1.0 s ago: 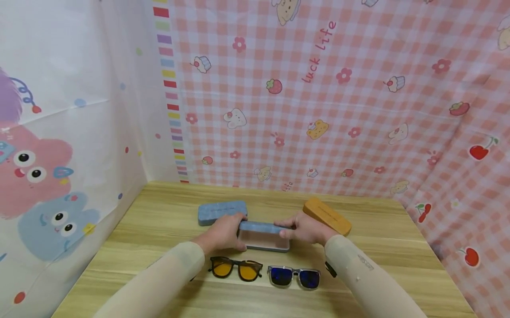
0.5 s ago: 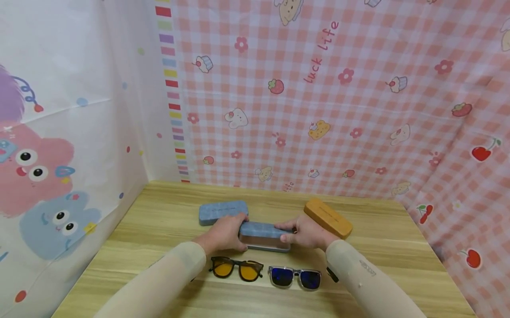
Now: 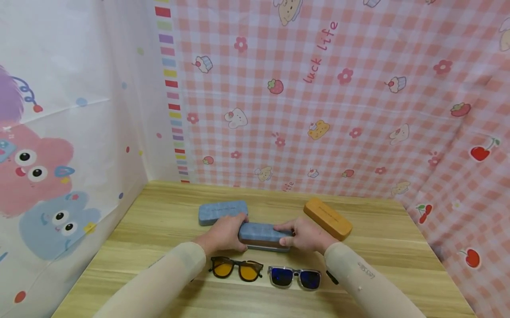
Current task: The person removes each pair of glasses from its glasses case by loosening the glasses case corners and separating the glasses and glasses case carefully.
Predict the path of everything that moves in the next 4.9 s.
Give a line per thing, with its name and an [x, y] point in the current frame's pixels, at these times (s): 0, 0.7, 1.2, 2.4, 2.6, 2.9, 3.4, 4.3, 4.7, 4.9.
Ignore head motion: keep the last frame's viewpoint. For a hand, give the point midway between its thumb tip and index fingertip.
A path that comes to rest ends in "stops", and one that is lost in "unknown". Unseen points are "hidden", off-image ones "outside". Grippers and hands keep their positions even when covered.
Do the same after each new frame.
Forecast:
blue glasses case: [265, 236] [264, 236] [264, 235] [264, 237] [264, 237] [264, 237] [267, 231] [279, 213] stops
left hand: [248, 232] [248, 232] [248, 232] [248, 233] [248, 232] [248, 233] [251, 223] [267, 213] [266, 218] [266, 221]
right hand: [273, 231] [273, 234] [273, 236] [273, 238] [273, 238] [273, 239] [276, 231] [287, 213] stops

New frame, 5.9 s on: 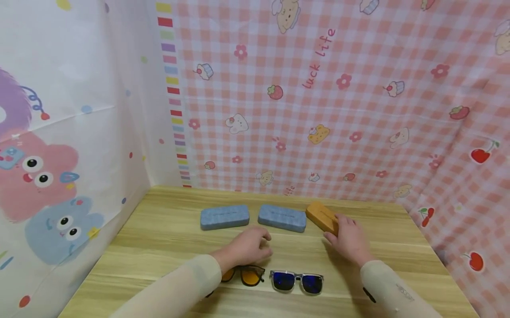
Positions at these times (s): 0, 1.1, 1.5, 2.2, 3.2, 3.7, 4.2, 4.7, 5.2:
orange glasses case: [328, 220] [328, 220] [315, 213] [283, 238] stops
left hand: [270, 242] [270, 243] [265, 235] [261, 230] [264, 236] stops
right hand: [326, 221] [334, 226] [322, 221] [295, 242] stops

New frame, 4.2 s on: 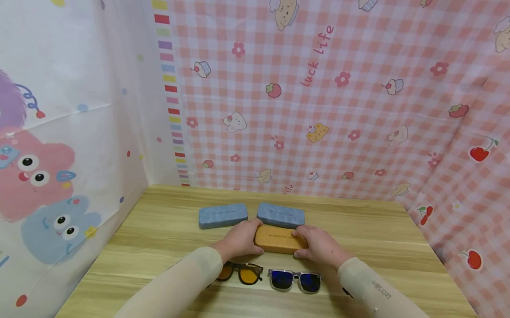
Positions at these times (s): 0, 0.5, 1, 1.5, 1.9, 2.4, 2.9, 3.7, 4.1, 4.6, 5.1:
right hand: [290, 242] [290, 241] [290, 239] [291, 231] [291, 224] [292, 222] [293, 221] [283, 240] [281, 237] stops

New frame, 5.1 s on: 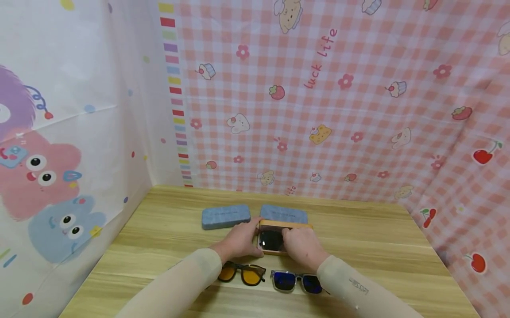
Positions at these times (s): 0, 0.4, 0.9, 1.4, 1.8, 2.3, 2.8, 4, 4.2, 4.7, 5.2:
black sunglasses: [282, 240] [284, 239] [299, 245] [331, 254] [351, 267] [358, 282] [358, 285] [347, 285] stops
right hand: [285, 237] [286, 237] [300, 244] [330, 250] [346, 263] [352, 277] [352, 279] [323, 230] [313, 221] [291, 222] [289, 225]

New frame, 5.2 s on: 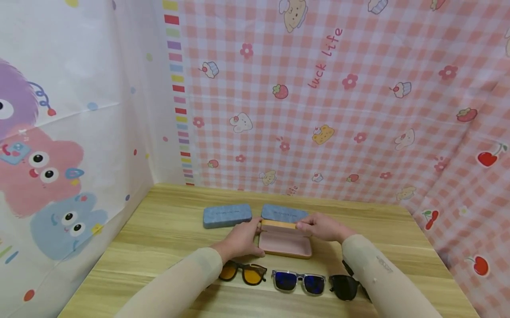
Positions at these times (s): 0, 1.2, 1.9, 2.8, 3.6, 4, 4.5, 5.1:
right hand: [291, 225] [287, 229] [287, 234] [287, 237] [287, 240] [288, 241] [288, 241] [293, 239]

